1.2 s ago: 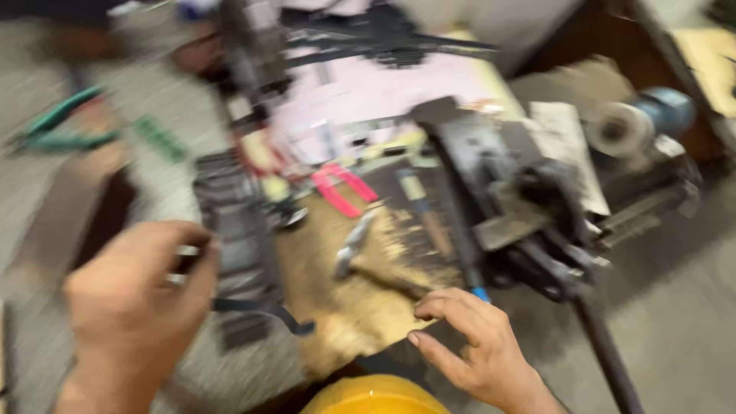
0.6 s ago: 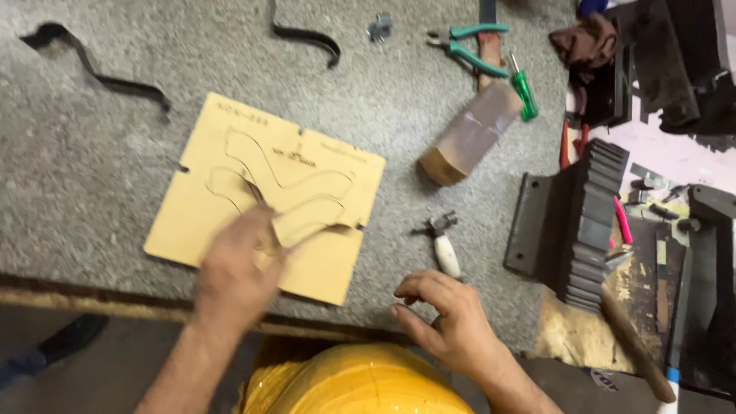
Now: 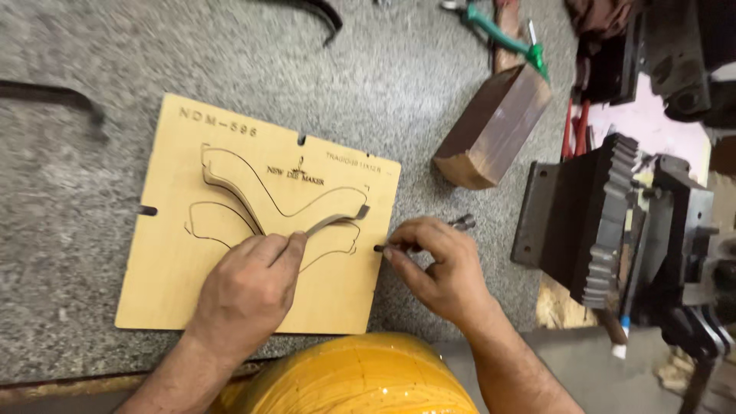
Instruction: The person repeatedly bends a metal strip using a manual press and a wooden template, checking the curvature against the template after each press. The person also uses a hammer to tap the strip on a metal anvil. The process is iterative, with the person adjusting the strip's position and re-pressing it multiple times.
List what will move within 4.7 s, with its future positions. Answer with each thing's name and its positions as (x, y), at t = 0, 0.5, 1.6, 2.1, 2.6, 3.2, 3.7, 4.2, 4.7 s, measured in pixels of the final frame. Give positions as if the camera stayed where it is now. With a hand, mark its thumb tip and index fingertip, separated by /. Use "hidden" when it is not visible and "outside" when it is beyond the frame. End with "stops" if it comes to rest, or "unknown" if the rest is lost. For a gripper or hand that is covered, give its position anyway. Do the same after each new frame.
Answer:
V-shaped bent metal strip: (282, 237) (298, 232) (284, 255) (287, 257) (393, 271) (609, 287) (582, 285) (621, 314) (705, 366)
cross-peen hammer with plain wooden handle: (609, 322) (609, 322) (609, 322) (609, 322) (609, 322) (609, 322) (609, 322) (584, 282) outside
left hand: (294, 254)/(301, 233) (300, 255)/(303, 234) (271, 270)/(237, 222) (250, 280)/(239, 251) (400, 317)/(398, 287) (594, 311)/(605, 300) (573, 303)/(576, 298) (610, 332)/(623, 328) (695, 382)/(709, 374)
right hand: (390, 251)/(395, 237) (367, 229)/(360, 204) (348, 234)/(340, 225) (348, 228)/(343, 226) (398, 288)/(403, 276) (570, 321)/(575, 313) (610, 306)/(615, 300) (579, 290)/(597, 284) outside

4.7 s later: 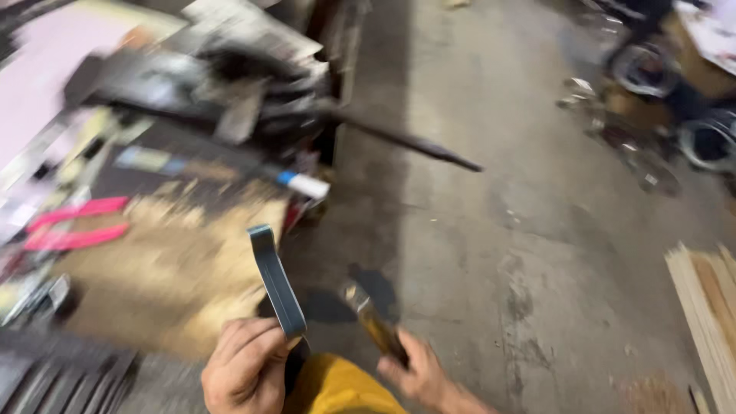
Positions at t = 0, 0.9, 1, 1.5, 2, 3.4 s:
V-shaped bent metal strip: (289, 310) (315, 189) (331, 183) (355, 178) (362, 181) (348, 180)
cross-peen hammer with plain wooden handle: (383, 334) (435, 287) (438, 278) (398, 230) (390, 231) (389, 213)
left hand: (292, 340)/(285, 328) (319, 201)/(313, 198) (325, 204)/(321, 201) (353, 190)/(346, 188) (360, 193)/(351, 191) (345, 202)/(337, 197)
right hand: (388, 353)/(388, 345) (430, 319)/(435, 308) (425, 311)/(428, 295) (382, 265)/(415, 228) (371, 258)/(404, 225) (376, 253)/(402, 223)

